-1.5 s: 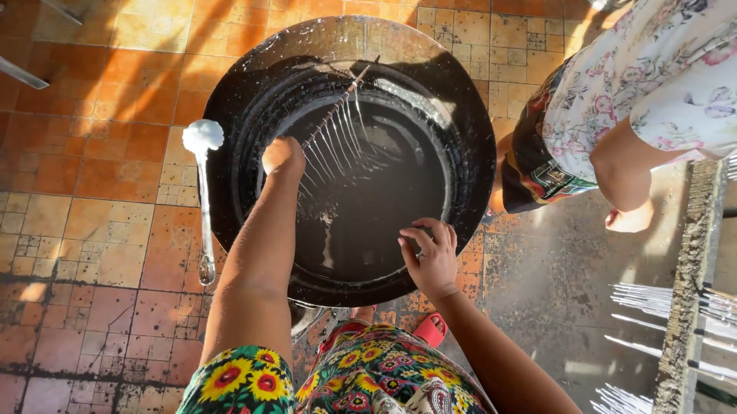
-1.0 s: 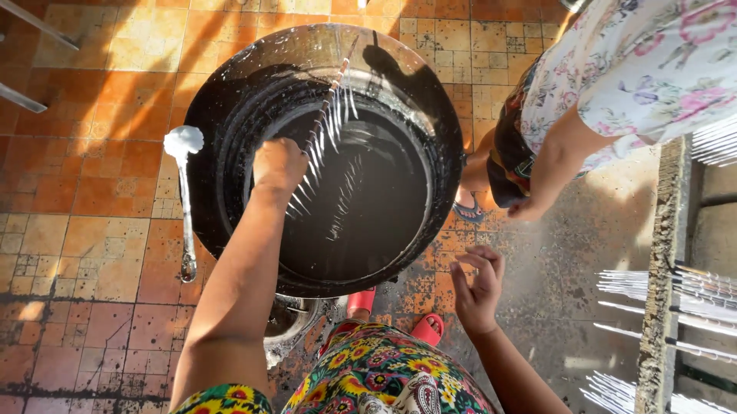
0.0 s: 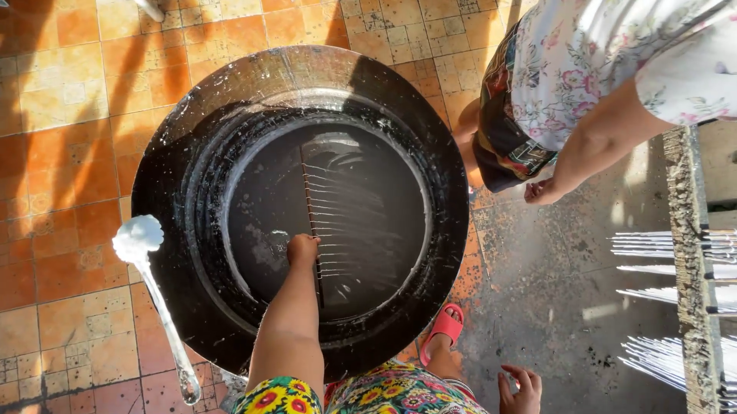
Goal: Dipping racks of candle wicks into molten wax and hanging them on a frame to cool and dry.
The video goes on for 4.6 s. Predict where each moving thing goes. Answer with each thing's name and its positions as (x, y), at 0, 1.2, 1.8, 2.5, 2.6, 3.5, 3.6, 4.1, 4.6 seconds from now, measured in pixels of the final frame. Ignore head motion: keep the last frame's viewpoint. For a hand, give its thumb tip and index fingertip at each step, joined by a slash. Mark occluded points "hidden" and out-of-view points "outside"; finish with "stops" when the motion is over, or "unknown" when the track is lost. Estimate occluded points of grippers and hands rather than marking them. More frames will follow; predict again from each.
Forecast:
wooden rod with hanging white wicks: (312, 228) (259, 224) (222, 198) (176, 304) (170, 328) (113, 379) (139, 347) (169, 245) (132, 222)
left hand: (318, 238)/(316, 241) (255, 234)/(247, 237) (210, 224)/(214, 223) (117, 324)/(106, 288) (78, 377)/(73, 357) outside outside outside/(104, 379) (272, 331)/(266, 282)
right hand: (500, 370)/(502, 365) (523, 335)/(522, 329) (570, 285)/(573, 275) (692, 116)/(695, 64) (662, 123)/(687, 58) (680, 98)/(682, 60) (680, 104)/(681, 70) (676, 124)/(682, 73) (679, 92)/(681, 54)

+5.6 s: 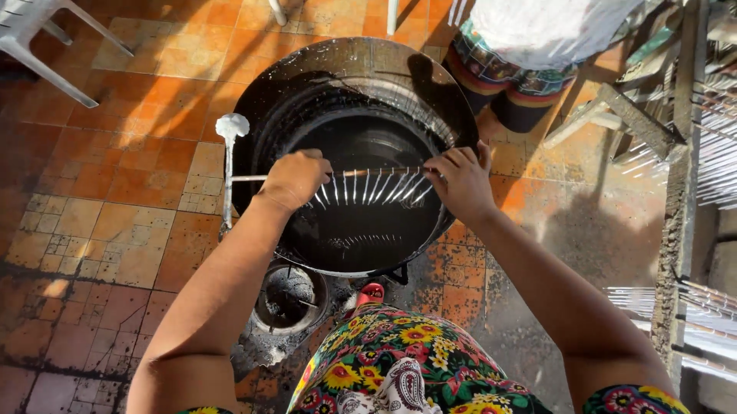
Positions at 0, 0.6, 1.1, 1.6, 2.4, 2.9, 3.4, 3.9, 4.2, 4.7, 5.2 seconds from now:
wooden rod with hanging white wicks: (342, 174) (368, 188) (362, 192) (362, 186) (351, 133) (341, 132) (328, 124) (319, 120) (321, 123) (355, 120) (388, 117)
left hand: (325, 181)/(326, 176) (349, 184)/(346, 186) (350, 193)/(347, 188) (345, 186)/(346, 182) (322, 142)/(325, 136) (394, 121)/(396, 107) (463, 134)/(462, 126) (425, 117)/(424, 107) (388, 120)/(387, 116) (185, 104)/(187, 91) (213, 123)/(215, 112)
right hand: (425, 170)/(428, 166) (505, 311)/(519, 305) (365, 305)/(388, 307) (494, 346)/(504, 345) (487, 135)/(479, 122) (505, 135)/(501, 136) (506, 133)/(506, 136) (513, 126)/(508, 132) (519, 122)/(510, 130) (552, 118)/(540, 131) (581, 115)/(567, 123)

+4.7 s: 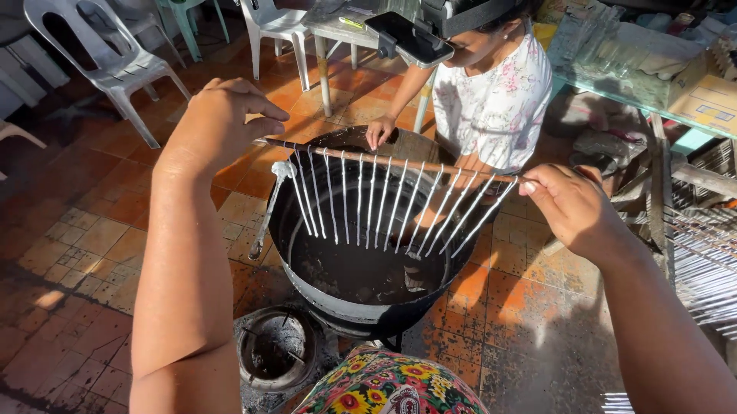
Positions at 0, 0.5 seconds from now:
wooden rod with hanging white wicks: (391, 161) (414, 165)
left hand: (281, 128)/(284, 121) (291, 147)/(294, 140)
right hand: (533, 185)/(525, 196) (554, 188)/(545, 195)

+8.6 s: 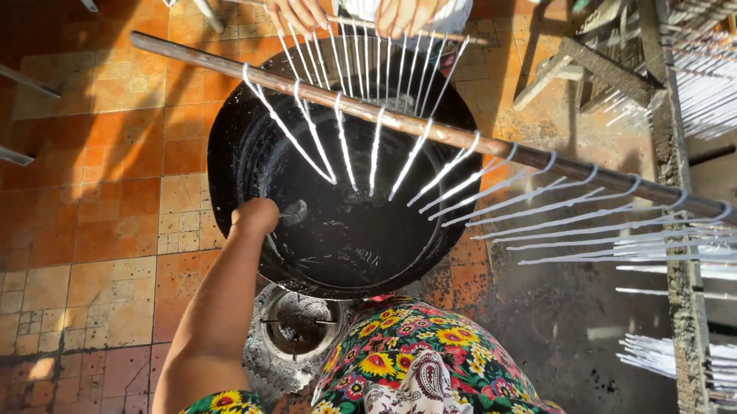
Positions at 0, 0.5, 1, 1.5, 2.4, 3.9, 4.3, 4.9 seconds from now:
wooden rod with hanging white wicks: hidden hidden (477, 190) (485, 280) outside (320, 210) (361, 203) (359, 215)
wax-coated metal spoon: (276, 215) (270, 269) (296, 307) outside (184, 410) outside (660, 304) (566, 280)
left hand: (262, 213)/(266, 223) (264, 319)/(257, 301) (315, 371)/(305, 349) outside outside (320, 226)/(272, 220) (359, 208)/(345, 214) (352, 214)/(348, 210)

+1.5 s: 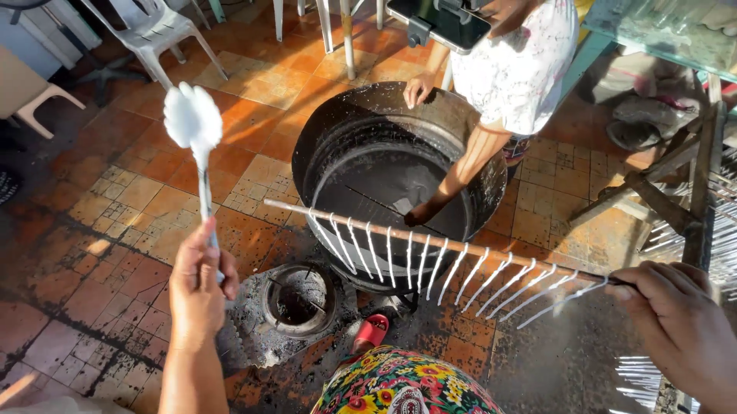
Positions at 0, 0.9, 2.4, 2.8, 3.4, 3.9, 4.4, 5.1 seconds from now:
wooden rod with hanging white wicks: (455, 245) (260, 261) (362, 127) (391, 178) (387, 220) (391, 221) (386, 224) (389, 200)
wax-coated metal spoon: (205, 190) (234, 173) (692, 255) (603, 339) (529, 296) (502, 291) (506, 295) (539, 238)
left hand: (213, 251)/(212, 222) (246, 273)/(242, 261) (357, 136)/(332, 118) (388, 182)/(376, 180) (382, 216)/(380, 213) (387, 218)/(382, 215) (387, 226)/(384, 226) (382, 201)/(384, 204)
right hand: (619, 293)/(614, 285) (394, 238)/(389, 222) (683, 269)/(659, 274) (592, 350)/(577, 350) (516, 320)/(507, 304) (488, 308)/(484, 297) (488, 311)/(485, 302) (510, 251)/(502, 246)

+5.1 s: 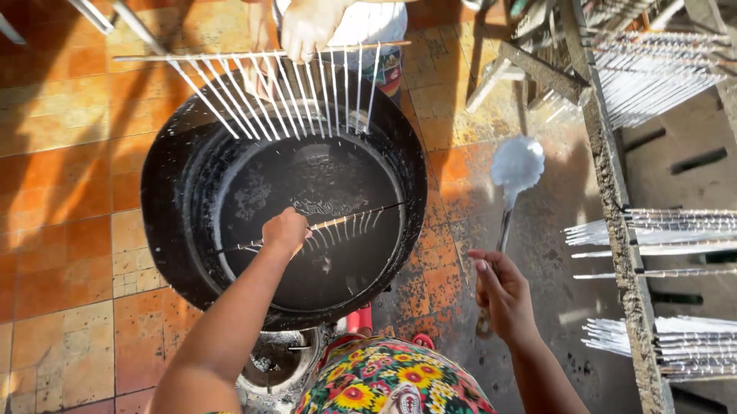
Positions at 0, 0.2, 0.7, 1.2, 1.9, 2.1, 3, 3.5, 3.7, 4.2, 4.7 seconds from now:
wooden rod with hanging white wicks: (311, 228) (298, 219) (283, 193) (266, 226) (238, 236) (246, 242) (289, 203) (301, 208) (301, 199) (299, 203) (317, 231)
wax-coated metal spoon: (503, 233) (505, 207) (539, 119) (540, 98) (541, 101) (544, 105) (567, 58) (578, 80) (565, 84) (555, 142) (530, 256)
left hand: (305, 234)/(307, 235) (292, 214)/(287, 215) (248, 205)/(253, 198) (227, 254)/(220, 236) (411, 219)/(387, 204) (427, 218)/(398, 178) (200, 229)/(201, 206) (253, 243)/(246, 218) (253, 243)/(252, 195) (272, 223)/(270, 212) (302, 239)/(301, 236)
right hand: (483, 265)/(469, 257) (486, 232)/(474, 232) (516, 145)/(491, 178) (510, 127)/(489, 191) (503, 124)/(484, 192) (511, 121)/(489, 188) (533, 80)/(520, 137) (552, 92)/(534, 142) (541, 94)/(525, 140) (518, 179)/(583, 142) (516, 290)/(508, 263)

